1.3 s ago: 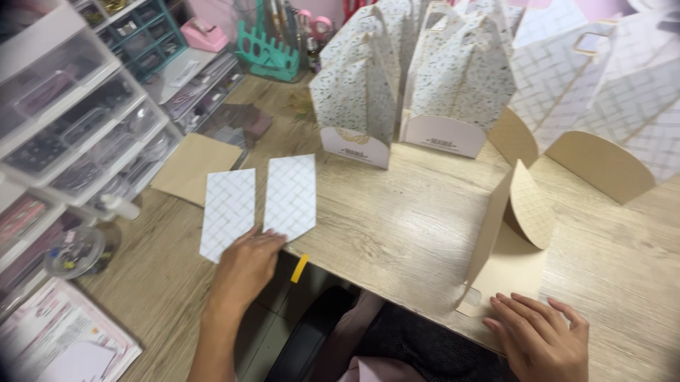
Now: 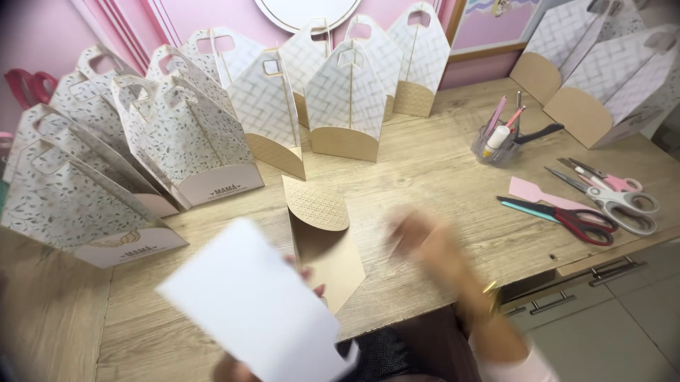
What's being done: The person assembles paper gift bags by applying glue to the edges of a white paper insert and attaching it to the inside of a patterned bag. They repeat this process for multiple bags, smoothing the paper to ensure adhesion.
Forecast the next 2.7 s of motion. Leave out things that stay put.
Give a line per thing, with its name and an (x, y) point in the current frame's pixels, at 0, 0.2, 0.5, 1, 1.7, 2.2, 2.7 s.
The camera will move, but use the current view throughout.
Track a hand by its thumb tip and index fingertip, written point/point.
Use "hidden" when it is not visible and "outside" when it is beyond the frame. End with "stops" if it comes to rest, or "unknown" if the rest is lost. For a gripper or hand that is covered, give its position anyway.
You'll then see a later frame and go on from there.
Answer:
white paper insert with lattice-patterned side: (209, 314) (233, 304) (228, 321) (229, 322) (229, 325) (224, 325) (223, 322)
white glue bottle with yellow tip: (496, 139) (496, 139) (502, 138) (373, 312) (333, 310) (332, 330) (350, 327)
right hand: (402, 246)/(391, 227) (486, 137)/(526, 127) (492, 135)/(509, 134) (387, 305)/(386, 299) (347, 301)/(349, 302) (347, 322)/(349, 322) (362, 317)/(366, 322)

